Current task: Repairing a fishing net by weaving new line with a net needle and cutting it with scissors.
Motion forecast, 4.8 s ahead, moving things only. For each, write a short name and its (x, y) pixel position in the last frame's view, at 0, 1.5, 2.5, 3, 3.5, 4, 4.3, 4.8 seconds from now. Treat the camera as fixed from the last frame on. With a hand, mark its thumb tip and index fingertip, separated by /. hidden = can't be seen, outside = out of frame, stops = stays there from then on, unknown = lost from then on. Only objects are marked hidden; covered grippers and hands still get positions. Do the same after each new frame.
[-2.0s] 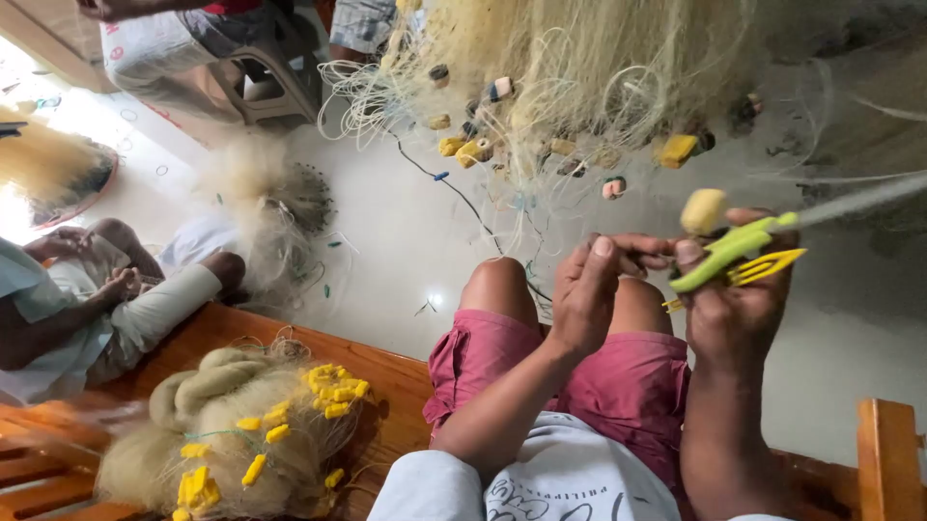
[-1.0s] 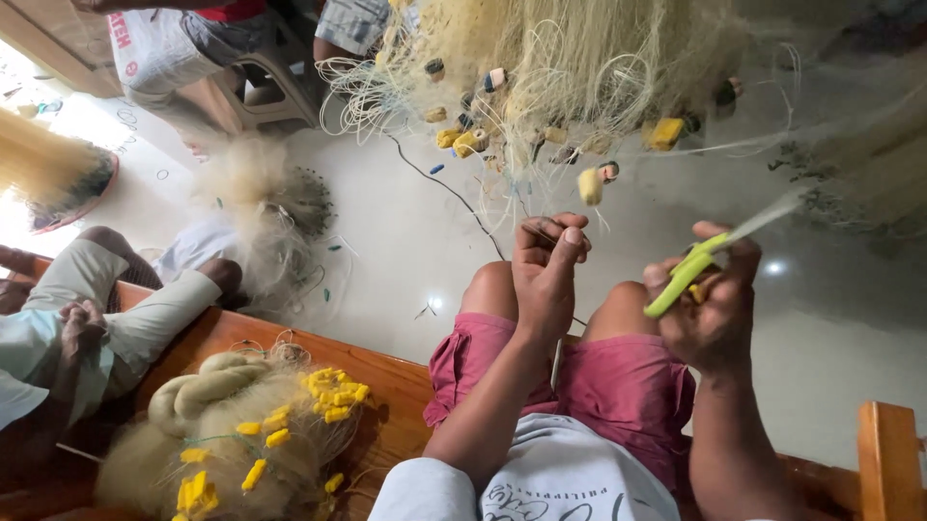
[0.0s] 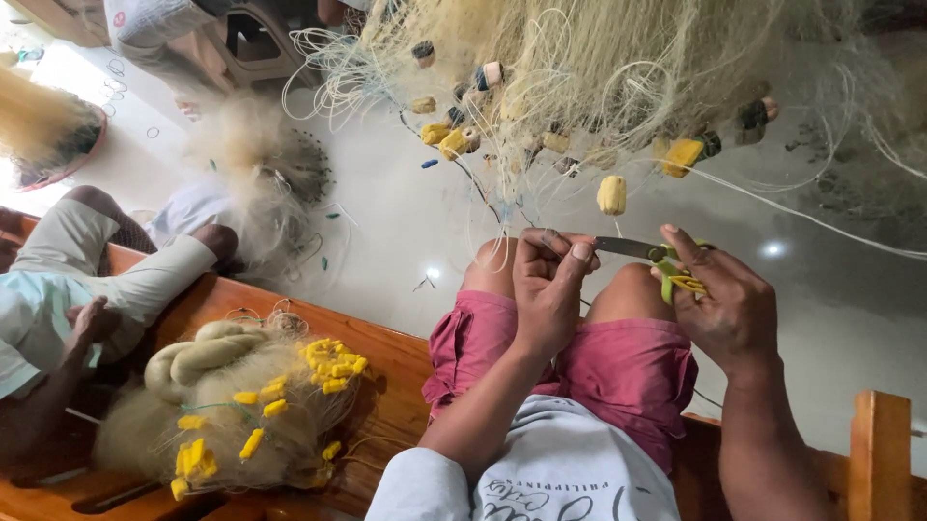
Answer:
green-handled scissors: (658, 255) (668, 251) (551, 384) stops
yellow net needle: (688, 285) (695, 282) (587, 370) (711, 250) (753, 229) (780, 319) (782, 299) (808, 307)
pale yellow float on net line: (611, 194) (609, 186) (600, 180) (628, 168) (647, 175) (612, 178) (583, 180) (584, 187)
left hand: (581, 249)/(562, 254) (591, 246)/(572, 252) (583, 222)/(552, 226) (644, 233)/(597, 226) (679, 267)/(686, 238) (614, 242)/(571, 245) (599, 242)/(562, 245) (579, 251)/(538, 251)
right hand: (672, 271)/(670, 228) (705, 281)/(680, 224) (578, 379)/(570, 364) (730, 249)/(699, 221) (802, 189)/(813, 254) (886, 286)/(864, 285) (857, 285)/(857, 316) (918, 305)/(855, 308)

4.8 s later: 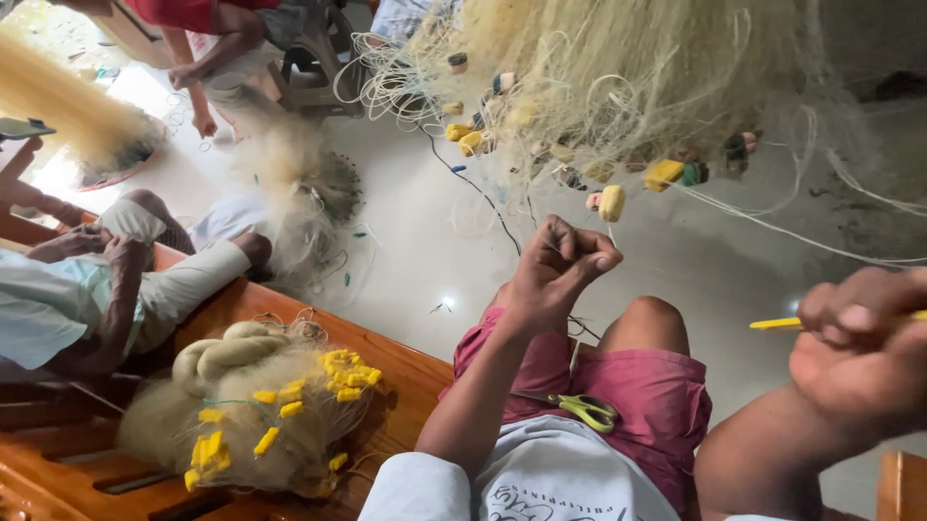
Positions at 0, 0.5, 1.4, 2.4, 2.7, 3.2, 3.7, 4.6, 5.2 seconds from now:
yellow net needle: (818, 320) (663, 268) (734, 278) (735, 280) (704, 278) (700, 246) (689, 247) (686, 258) (680, 267)
pale yellow float on net line: (611, 203) (612, 203) (640, 202) (629, 199) (626, 196) stops
left hand: (604, 260)/(565, 259) (609, 258)/(565, 265) (644, 260)/(605, 260) (631, 255)/(595, 261) (640, 253)/(605, 258) (615, 242)/(593, 243) (618, 245)/(592, 251) (616, 253)/(588, 257) (620, 255)/(592, 260)
right hand: (918, 315)/(864, 325) (620, 277)/(626, 244) (690, 260)/(689, 258) (668, 282)/(679, 244) (657, 258)/(656, 250) (648, 229)/(645, 230) (640, 233)/(637, 233) (636, 244)/(628, 246) (637, 243)/(630, 244)

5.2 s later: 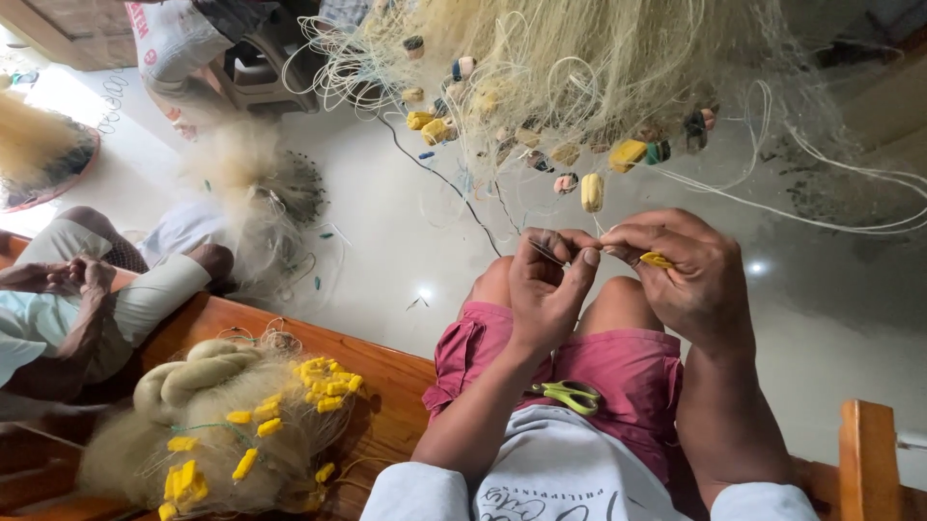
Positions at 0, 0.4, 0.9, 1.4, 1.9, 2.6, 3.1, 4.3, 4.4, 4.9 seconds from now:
yellow net needle: (656, 260) (655, 263) (654, 245) (637, 334) (615, 285) (779, 378) (620, 278) (605, 240) (604, 241) (604, 258)
pale yellow float on net line: (591, 192) (590, 189) (602, 198) (590, 184) (602, 197) (584, 190) (598, 205) (573, 197) stops
left hand: (595, 251)/(568, 257) (602, 249)/(570, 256) (591, 254)/(559, 258) (613, 246)/(580, 253) (598, 242)/(563, 251) (586, 240)/(554, 251) (610, 250)/(572, 263) (561, 252)/(530, 247) (559, 251)/(528, 245) (558, 246)/(539, 245)
right hand: (612, 238)/(605, 240) (612, 240)/(605, 239) (634, 230)/(638, 217) (624, 329)/(618, 363) (621, 294)/(613, 283) (795, 413)/(736, 353) (605, 272)/(591, 297) (634, 262)/(611, 239) (632, 263)/(607, 238) (629, 267)/(612, 248)

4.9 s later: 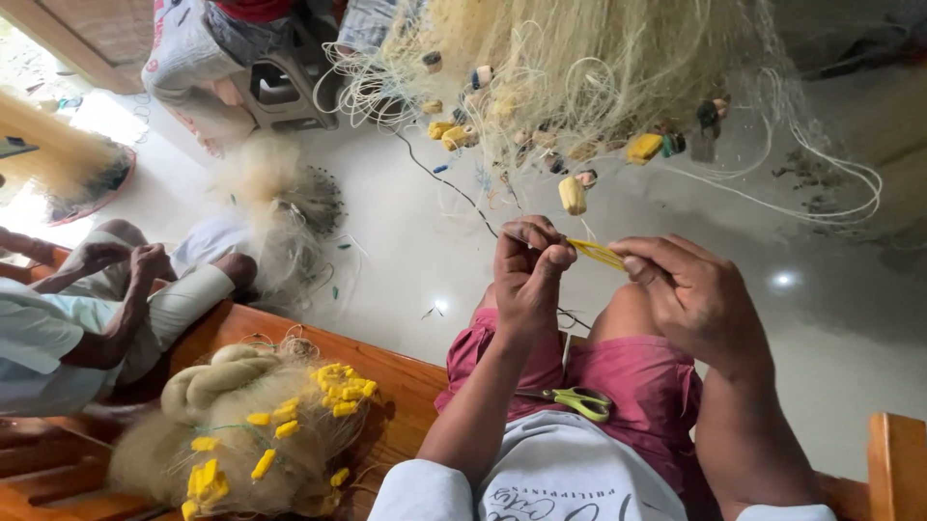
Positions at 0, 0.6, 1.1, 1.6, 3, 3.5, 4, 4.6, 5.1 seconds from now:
yellow net needle: (605, 258) (597, 249) (622, 267) (684, 295) (583, 324) (618, 300) (712, 299) (639, 234) (595, 211)
pale yellow float on net line: (572, 195) (618, 177) (586, 189) (588, 192) (582, 213) (579, 207) (581, 209) (598, 212) (592, 206)
left hand: (561, 247)/(543, 246) (564, 260)/(574, 252) (578, 245)/(548, 246) (591, 239)/(548, 242) (533, 266)/(559, 262) (572, 254)/(546, 257) (562, 246)/(539, 254) (545, 246)/(514, 251) (562, 257)/(540, 263)
right hand: (630, 266)/(613, 248) (593, 260)/(595, 250) (604, 284)/(602, 286) (632, 283)/(620, 275) (573, 352)/(579, 359) (604, 319)/(591, 305) (675, 295)/(676, 295) (662, 244)/(629, 218) (611, 222)/(605, 220)

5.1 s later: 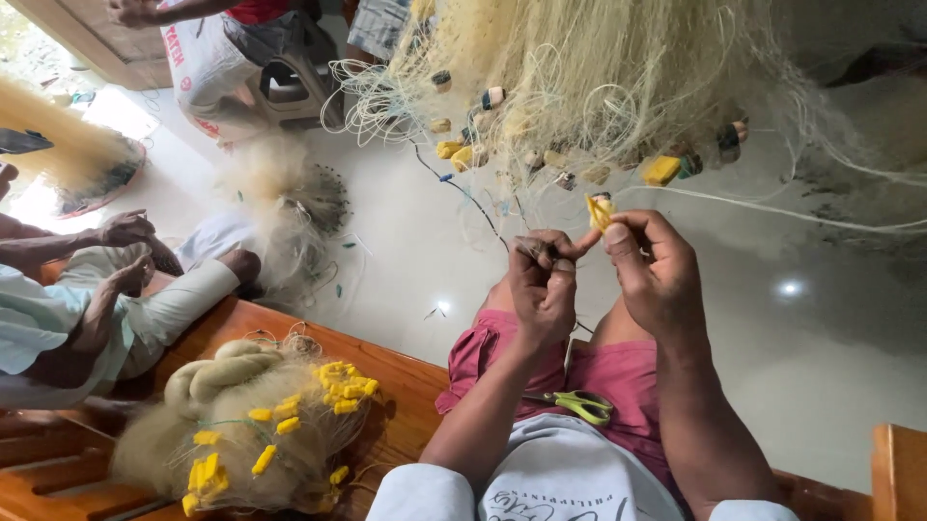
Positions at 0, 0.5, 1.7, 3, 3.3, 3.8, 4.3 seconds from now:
yellow net needle: (601, 216) (624, 208) (643, 279) (605, 246) (603, 249) (632, 251) (680, 422)
pale yellow float on net line: (598, 210) hidden (604, 227) (611, 234) (613, 233) (622, 233) (614, 240)
left hand: (567, 261)/(544, 266) (606, 257)/(607, 236) (597, 248)/(563, 245) (574, 255)/(557, 257) (572, 248)/(560, 253) (613, 258)/(594, 257) (578, 262)/(572, 263)
right hand: (617, 226)/(611, 224) (626, 213)/(633, 199) (650, 298)/(644, 282) (621, 255)/(606, 250) (620, 256)/(611, 245) (633, 263)/(638, 242) (689, 431)/(682, 417)

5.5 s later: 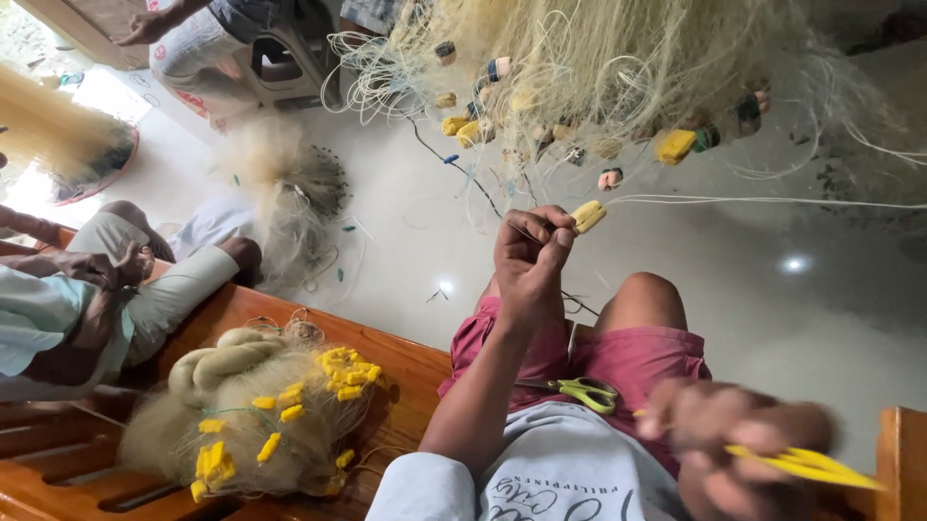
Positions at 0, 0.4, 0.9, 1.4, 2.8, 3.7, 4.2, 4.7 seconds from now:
yellow net needle: (760, 456) (639, 478) (663, 193) (576, 203) (772, 364) (666, 210) (613, 288) (674, 408)
pale yellow float on net line: (587, 216) (580, 205) (573, 205) (609, 212) (601, 215) (617, 247) (629, 225) (604, 221)
left hand: (566, 234)/(544, 241) (585, 238)/(550, 235) (522, 199)/(520, 215) (552, 201)/(547, 225) (552, 230)/(544, 222) (545, 238)/(546, 231) (569, 231)/(581, 228) (602, 243)/(559, 251)
right hand: (742, 490)/(751, 446) (643, 476)/(611, 452) (617, 202)/(612, 180) (581, 221)/(584, 173) (748, 343)/(759, 339) (626, 229)/(627, 220) (605, 296)/(606, 288) (680, 416)/(658, 392)

